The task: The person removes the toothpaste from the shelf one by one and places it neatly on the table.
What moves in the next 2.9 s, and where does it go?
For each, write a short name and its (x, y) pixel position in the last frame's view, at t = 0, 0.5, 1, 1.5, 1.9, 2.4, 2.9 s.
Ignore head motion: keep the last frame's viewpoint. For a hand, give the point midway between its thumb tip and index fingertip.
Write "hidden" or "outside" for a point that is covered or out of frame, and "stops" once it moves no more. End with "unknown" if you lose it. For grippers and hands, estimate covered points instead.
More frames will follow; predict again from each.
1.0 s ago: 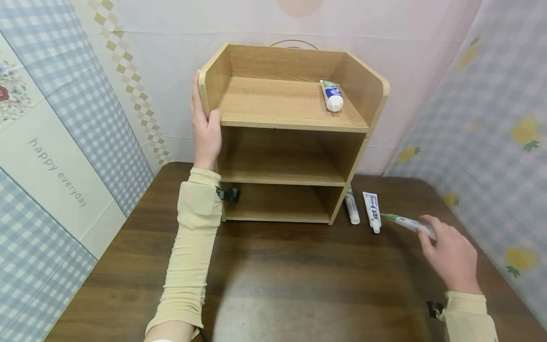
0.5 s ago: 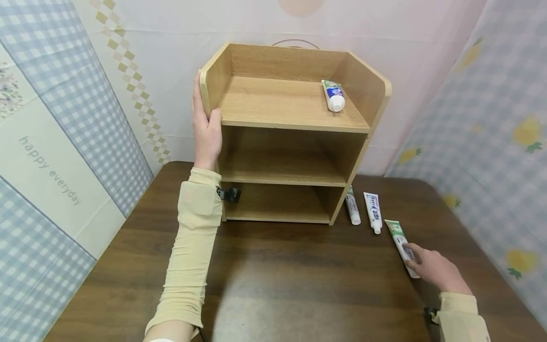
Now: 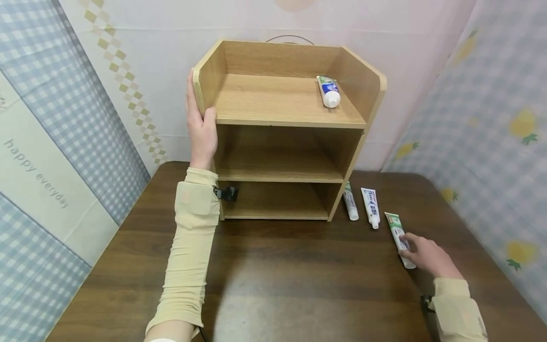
green and white toothpaste tube: (400, 240) (398, 227) (396, 215) (394, 210) (396, 210) (397, 210) hidden
right hand: (401, 245) (399, 232) (396, 220) (394, 214) (397, 212) (384, 171) (351, 131)

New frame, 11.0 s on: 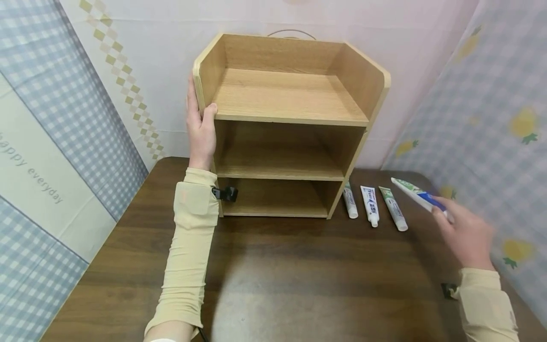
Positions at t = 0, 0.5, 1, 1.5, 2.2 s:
blue and green toothpaste tube: (421, 196) (433, 212) (429, 231) (425, 232) (422, 221)
right hand: (436, 204) (444, 215) (433, 234) (429, 238) (426, 226)

